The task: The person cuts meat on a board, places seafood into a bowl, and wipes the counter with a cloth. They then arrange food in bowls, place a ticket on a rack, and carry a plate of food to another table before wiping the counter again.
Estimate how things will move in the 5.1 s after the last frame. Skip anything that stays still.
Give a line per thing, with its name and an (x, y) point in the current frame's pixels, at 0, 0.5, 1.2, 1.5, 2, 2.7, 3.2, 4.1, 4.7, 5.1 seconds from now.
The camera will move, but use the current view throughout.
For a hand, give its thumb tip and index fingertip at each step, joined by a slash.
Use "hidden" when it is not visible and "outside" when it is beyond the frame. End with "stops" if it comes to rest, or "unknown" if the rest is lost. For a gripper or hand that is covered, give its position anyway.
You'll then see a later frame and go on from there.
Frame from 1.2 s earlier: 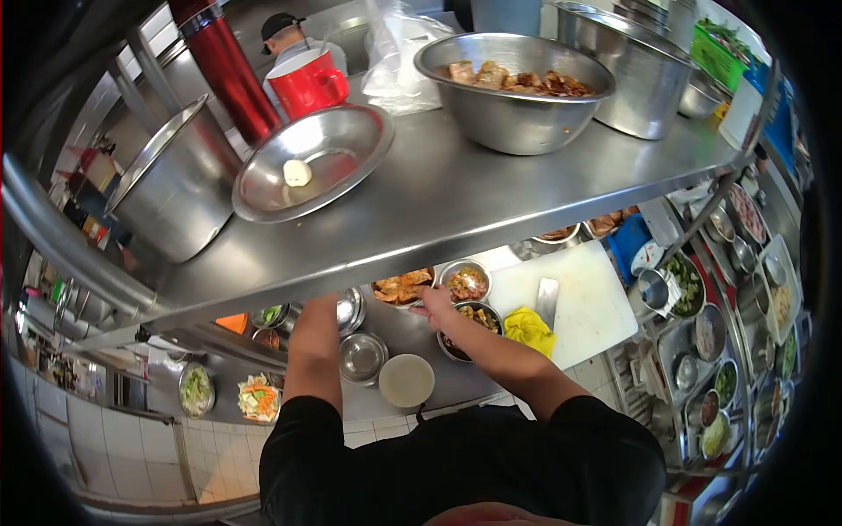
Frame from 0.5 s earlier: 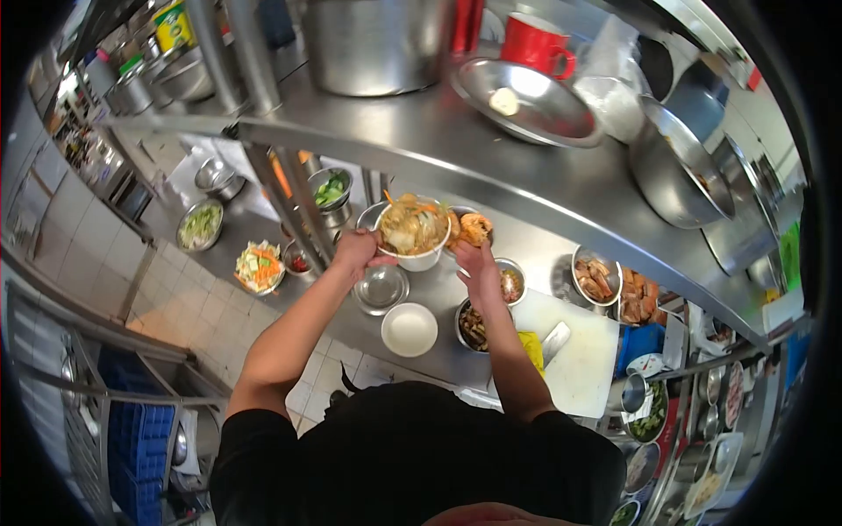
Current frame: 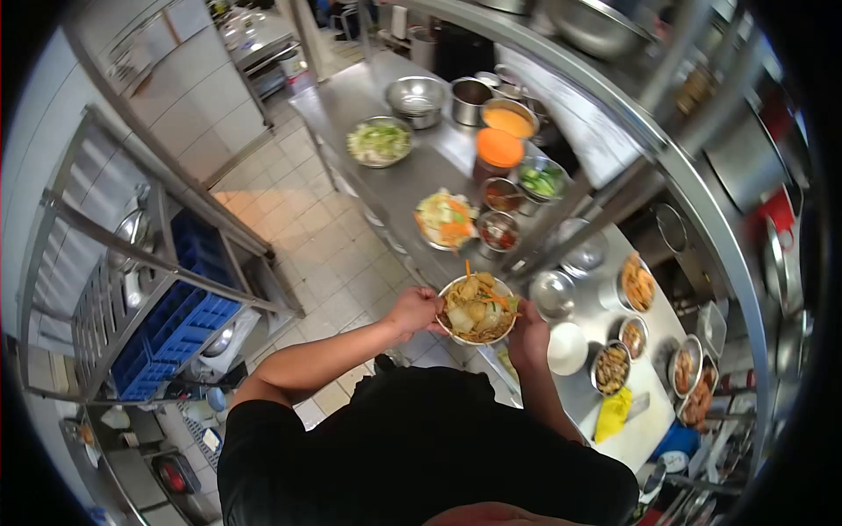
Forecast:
white bowl of noodles and vegetables: (476, 309) (310, 186) (256, 96) (251, 67) (260, 33) (254, 26) (248, 29) hidden hidden hidden
left hand: (444, 303)/(444, 309) (286, 195)/(286, 198) (243, 105)/(242, 107) (240, 73)/(239, 76) (251, 38)/(252, 39) (251, 29)/(253, 31) (249, 33)/(252, 34) (285, 86)/(290, 89) (367, 73)/(368, 84) (399, 63)/(391, 73)
right hand: (531, 304)/(512, 296) (325, 155)/(318, 142) (247, 70)/(237, 69) (258, 38)/(253, 33) (286, 31)/(288, 29) (297, 71)/(297, 74) (301, 46)/(304, 49) (279, 14)/(281, 17) (270, 55)/(277, 55) (263, 216)/(267, 224)

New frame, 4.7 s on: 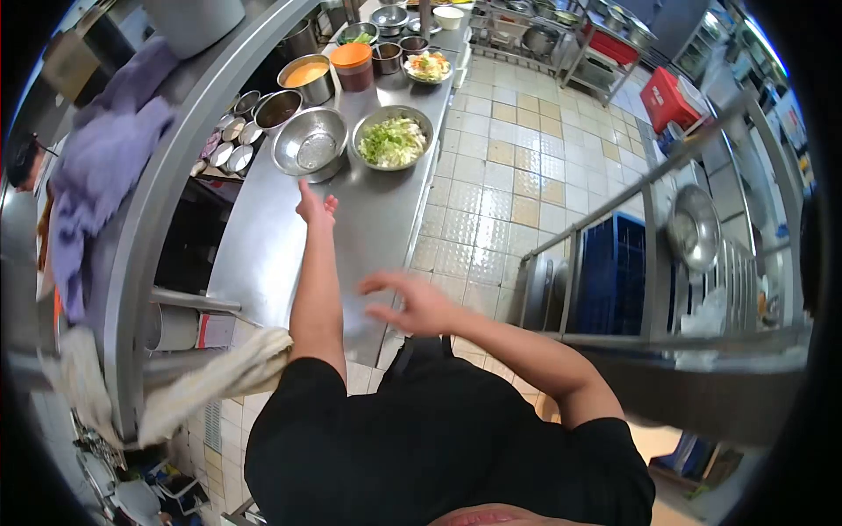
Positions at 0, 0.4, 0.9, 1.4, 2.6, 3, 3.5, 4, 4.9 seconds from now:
yellow cloth: outside outside outside outside (469, 8) (506, 71) (401, 199) (315, 270) (255, 240)
steel colander bowl: (311, 143) (311, 143) (311, 143) (311, 143) (311, 143) (311, 143) (311, 143) (311, 143) (298, 117)
left hand: (305, 182)/(310, 201) (258, 187)/(264, 218) (364, 57)/(349, 62) (485, 17)/(474, 10) outside (514, 69)/(496, 62) (406, 208)/(420, 240) (292, 261)/(289, 285) (240, 214)/(228, 227)
right hand: (375, 315)/(368, 287) (539, 194)/(538, 195) (543, 77)/(544, 75) (512, 46)/(511, 47) outside outside (467, 32)/(453, 36) (410, 92)/(401, 97) (327, 98)/(326, 102)

